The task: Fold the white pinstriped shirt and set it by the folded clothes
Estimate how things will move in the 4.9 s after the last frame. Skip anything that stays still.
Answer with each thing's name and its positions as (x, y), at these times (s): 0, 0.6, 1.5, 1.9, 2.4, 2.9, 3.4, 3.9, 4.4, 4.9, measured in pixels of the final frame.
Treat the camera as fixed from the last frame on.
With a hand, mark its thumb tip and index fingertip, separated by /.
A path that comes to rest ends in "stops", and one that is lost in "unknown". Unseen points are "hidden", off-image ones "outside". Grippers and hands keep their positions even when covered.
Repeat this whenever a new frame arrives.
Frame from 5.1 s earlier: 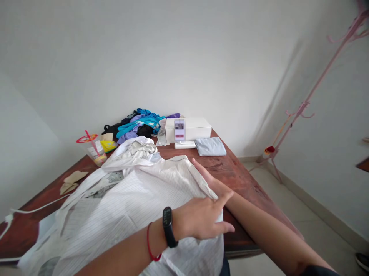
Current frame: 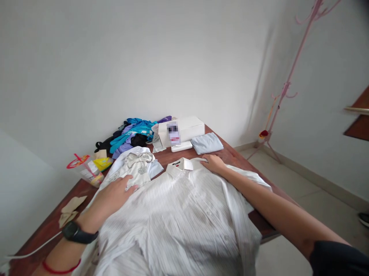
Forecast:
white pinstriped shirt: (187, 219) (197, 215) (198, 209) (197, 215) (198, 217) (195, 220) (194, 222) stops
left hand: (136, 186)/(134, 179) (183, 173)/(180, 165) (179, 172)/(176, 165) (180, 175)/(176, 165) (180, 175)/(177, 166) (179, 175)/(176, 166) (174, 167)/(177, 164) (178, 172)/(178, 177) (179, 173)/(174, 184) (175, 174)/(182, 178)
right hand: (201, 162)/(202, 161) (202, 162)/(202, 162) (214, 173)/(213, 168) (262, 207)/(258, 198) (255, 183)/(255, 182) (223, 155)/(225, 148) (205, 180)/(205, 179) (209, 174)/(209, 178) stops

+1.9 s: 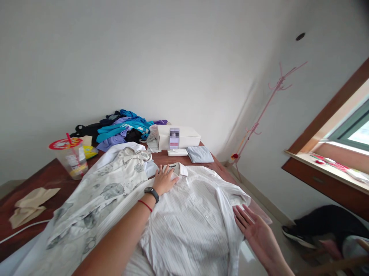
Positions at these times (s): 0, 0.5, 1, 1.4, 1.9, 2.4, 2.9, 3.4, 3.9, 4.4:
left hand: (178, 178)/(174, 169) (178, 178)/(174, 170) (178, 179)/(174, 170) (177, 170)/(180, 167) (181, 175)/(180, 179) (183, 176)/(175, 186) (177, 177)/(181, 182) (182, 176)/(177, 188) stops
right hand: (248, 211)/(244, 205) (242, 193)/(242, 192) (227, 166)/(228, 161) (205, 186)/(203, 185) (209, 180)/(207, 184) (209, 181)/(208, 185) (209, 181)/(207, 186) (212, 163)/(213, 165) unknown

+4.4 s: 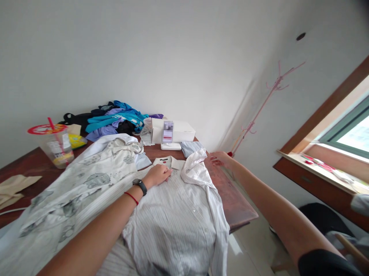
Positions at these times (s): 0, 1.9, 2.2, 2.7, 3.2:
white pinstriped shirt: (176, 215) (179, 214) (181, 210) (183, 210) (178, 213)
left hand: (173, 170)/(168, 181) (176, 168)/(170, 178) (183, 162)/(181, 175) (167, 147)/(185, 168) (165, 177)/(167, 169)

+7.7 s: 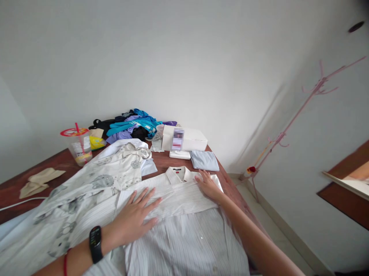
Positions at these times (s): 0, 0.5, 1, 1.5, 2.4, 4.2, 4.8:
white pinstriped shirt: (182, 222) (179, 220) (183, 224) (181, 231) (183, 237) (179, 235) (191, 234)
left hand: (156, 218)/(163, 199) (156, 219)/(163, 198) (147, 226)/(151, 210) unknown
right hand: (197, 177)/(199, 171) (198, 181)/(203, 173) (200, 177)/(202, 171) (193, 185)/(188, 181) (194, 186)/(191, 190) (194, 186)/(191, 191) (201, 180)/(190, 185)

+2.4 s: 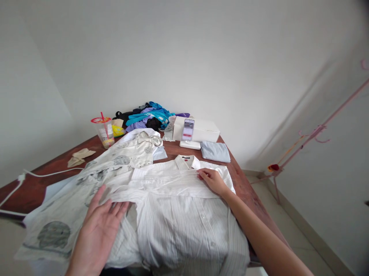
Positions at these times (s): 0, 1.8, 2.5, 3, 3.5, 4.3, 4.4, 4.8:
white pinstriped shirt: (184, 211) (183, 211) (192, 211) (189, 210) (187, 209) (191, 211) stops
right hand: (200, 172)/(197, 176) (200, 172)/(197, 176) (206, 166)/(196, 170) (210, 172)/(206, 168) (220, 169)/(218, 168) (215, 173)/(218, 174) (215, 173)/(218, 174) (219, 167)/(221, 170)

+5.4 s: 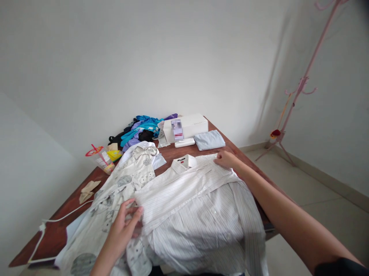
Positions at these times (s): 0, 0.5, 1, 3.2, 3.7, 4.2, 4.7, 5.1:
white pinstriped shirt: (199, 207) (196, 205) (187, 207) (188, 208) (187, 207) (189, 207) (187, 205) (191, 201)
left hand: (143, 206)/(136, 201) (151, 207)/(146, 193) (140, 208)/(133, 196) (141, 212)/(134, 199) (141, 209)/(127, 194) (178, 203)/(178, 187) (196, 207)/(192, 189) (196, 209)/(193, 189)
right hand: (216, 161)/(219, 163) (215, 161)/(220, 163) (209, 162)/(211, 160) stops

